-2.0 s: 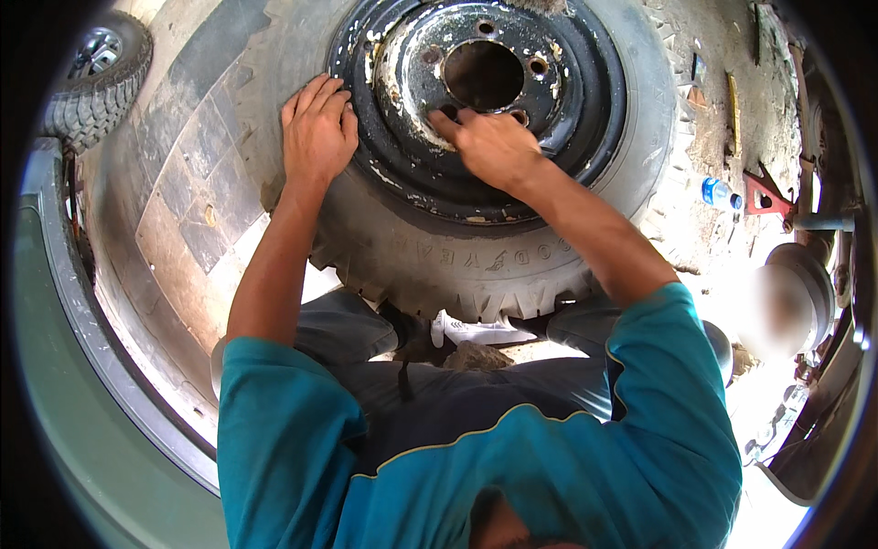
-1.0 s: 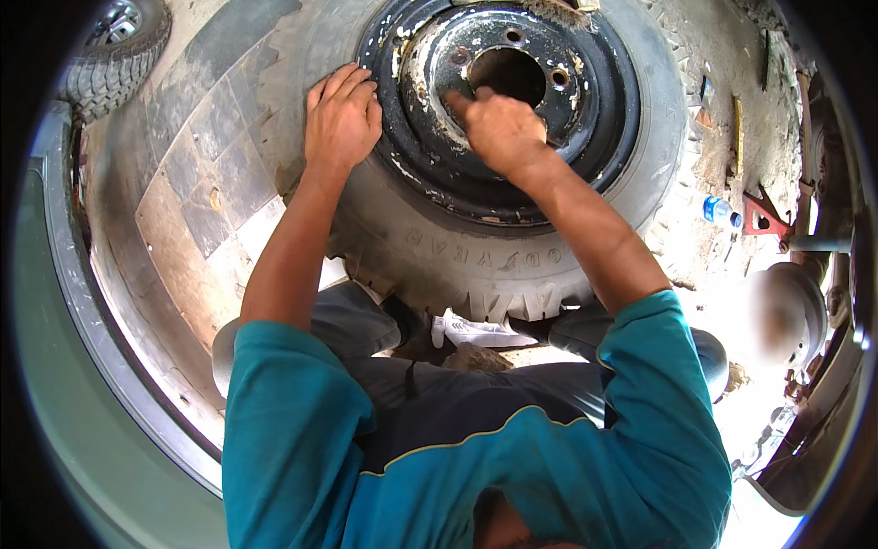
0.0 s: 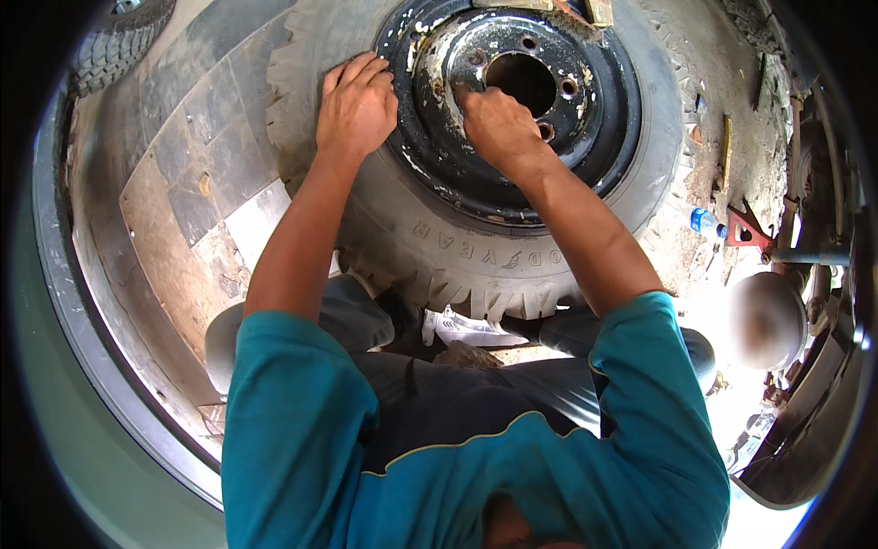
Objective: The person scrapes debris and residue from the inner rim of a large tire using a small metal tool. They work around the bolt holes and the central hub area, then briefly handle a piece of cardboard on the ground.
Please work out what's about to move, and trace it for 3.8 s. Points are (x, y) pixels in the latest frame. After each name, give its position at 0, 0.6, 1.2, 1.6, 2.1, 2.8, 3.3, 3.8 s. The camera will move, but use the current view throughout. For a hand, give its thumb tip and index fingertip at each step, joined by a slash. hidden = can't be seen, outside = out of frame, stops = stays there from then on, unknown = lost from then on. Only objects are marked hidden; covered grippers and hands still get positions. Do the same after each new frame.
flat metal scraper blade: (458, 88) (457, 85) (459, 92) (465, 113) (456, 82) (458, 90) (459, 82) (460, 72)
right hand: (485, 119)/(469, 101) (477, 115)/(465, 98) (478, 125)/(473, 113) (478, 131)/(474, 119) (475, 115)/(458, 91) (472, 123)/(466, 112) (472, 110)/(468, 107) (476, 100)/(461, 82)

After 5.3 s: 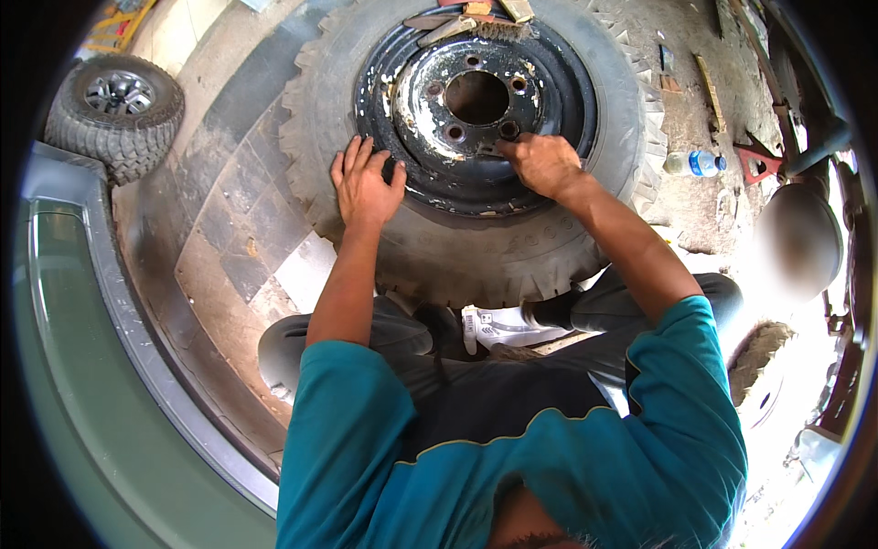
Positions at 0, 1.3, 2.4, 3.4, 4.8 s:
flat metal scraper blade: (494, 151) (474, 142) (452, 133) (456, 133) (553, 125)
right hand: (520, 155)/(504, 147) (485, 160)/(479, 141) (475, 152)/(467, 138) (462, 147)/(465, 146) (557, 133)/(568, 135)

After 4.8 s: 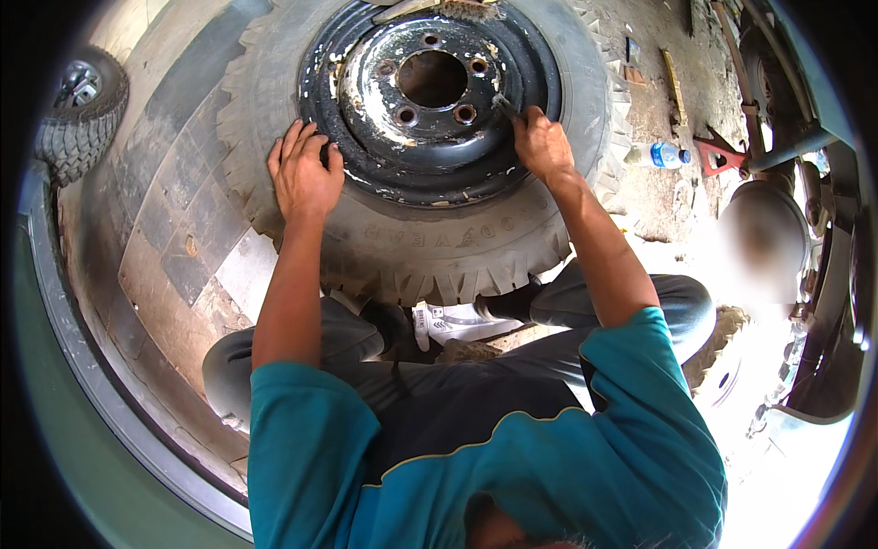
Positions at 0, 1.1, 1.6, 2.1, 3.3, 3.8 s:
flat metal scraper blade: (509, 110) (504, 114) (478, 130) (478, 131) (504, 125) (491, 130)
right hand: (513, 118)/(525, 121) (507, 123)/(514, 127) (491, 146)/(495, 144) (493, 151)/(494, 144) (510, 139)/(510, 131) (508, 139)/(511, 137)

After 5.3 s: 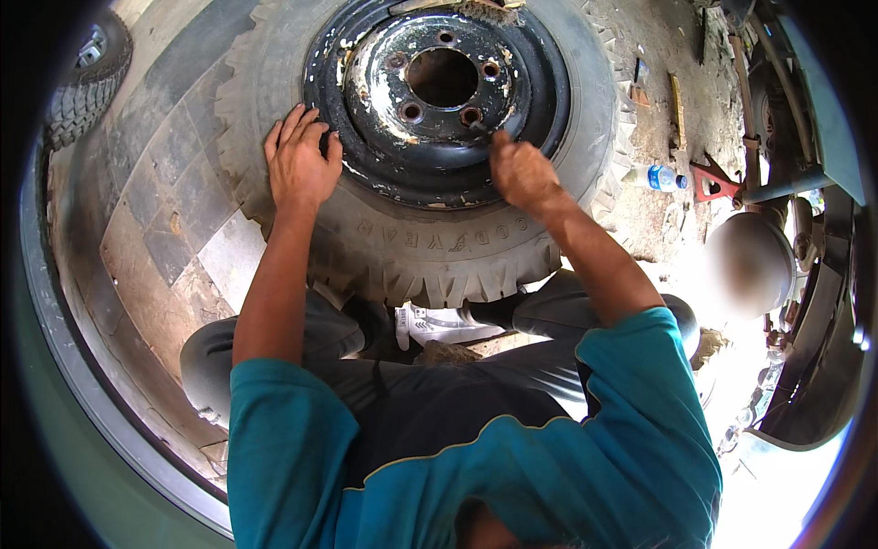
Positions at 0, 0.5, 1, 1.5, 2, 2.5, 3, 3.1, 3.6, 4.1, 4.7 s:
flat metal scraper blade: (486, 132) (484, 132) (488, 131) (509, 128) (527, 106) (523, 99) (513, 106) (521, 101) (519, 72) (525, 80) (518, 73)
right hand: (500, 147)/(509, 146) (493, 146)/(500, 149) (505, 134)/(508, 140) (511, 136)/(519, 138) (527, 120)/(536, 123) (530, 111)/(538, 111) (521, 115)/(526, 108) (528, 110)/(535, 111) (528, 86)/(533, 87) (537, 90)/(542, 84) (531, 80)/(535, 77)

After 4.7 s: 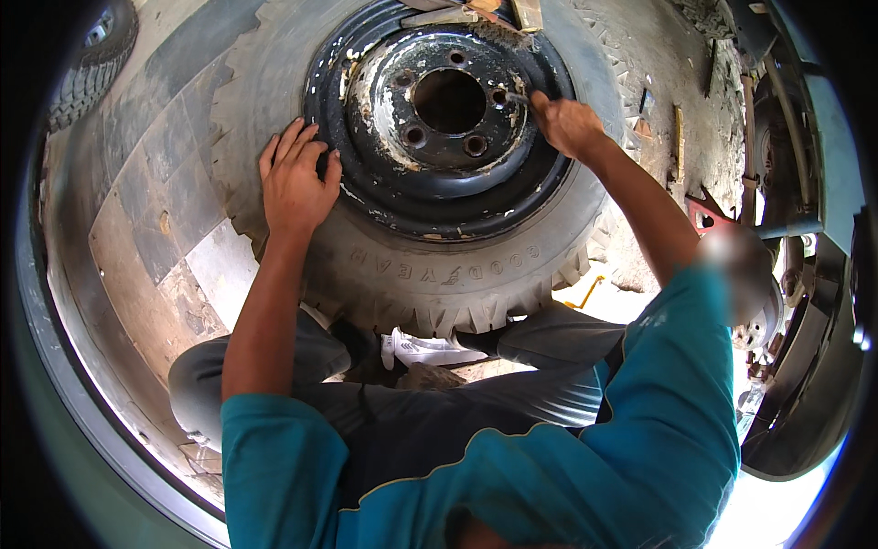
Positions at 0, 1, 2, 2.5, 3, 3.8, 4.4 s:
flat metal scraper blade: (524, 99) (497, 156) (508, 155) (516, 153) (493, 165) (489, 159) (522, 141)
right hand: (537, 107)/(541, 104) (509, 169)/(516, 168) (531, 161)/(529, 161) (533, 162)/(533, 162) (517, 179)/(519, 183) (506, 172)/(513, 171) (528, 150)/(529, 160)

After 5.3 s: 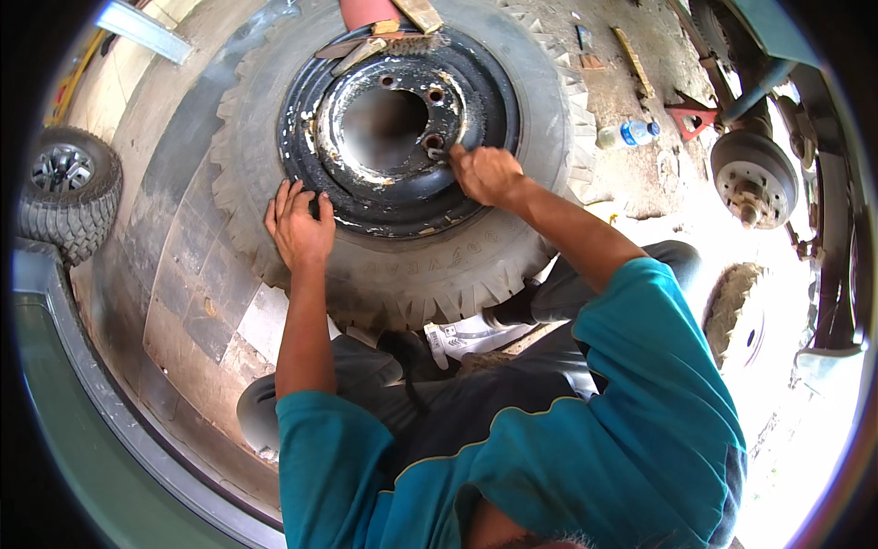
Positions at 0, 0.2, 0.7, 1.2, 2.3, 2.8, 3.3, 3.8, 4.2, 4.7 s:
flat metal scraper blade: (442, 155) (447, 156) (478, 161) (514, 160) (514, 160) (514, 160) (514, 160) (514, 160) (514, 160) hidden
cardboard piece with one yellow side: (601, 220) (601, 220) (601, 220) (601, 220) (567, 237) (571, 266) (563, 277) (554, 284) (542, 276) (543, 271)
long cardboard piece with blue print: hidden hidden hidden hidden (661, 257) (671, 269) (662, 294) (653, 306) stops
left hand: (321, 196)/(311, 194) (320, 196)/(310, 195) (315, 197)/(306, 194) (309, 194)/(297, 192) (309, 209)/(281, 191) (310, 209)/(282, 192) (295, 205)/(268, 191) (315, 203)/(285, 184) (435, 213)/(421, 172) (533, 216)/(554, 172)
right hand: (459, 161)/(463, 156) (463, 165)/(470, 160) (495, 161)/(485, 152) (603, 129)/(597, 108) (604, 217)/(615, 204) (604, 280)/(610, 274) (613, 298)/(617, 304) (592, 316)/(599, 321) (582, 308)/(584, 305) (583, 285)/(582, 281)

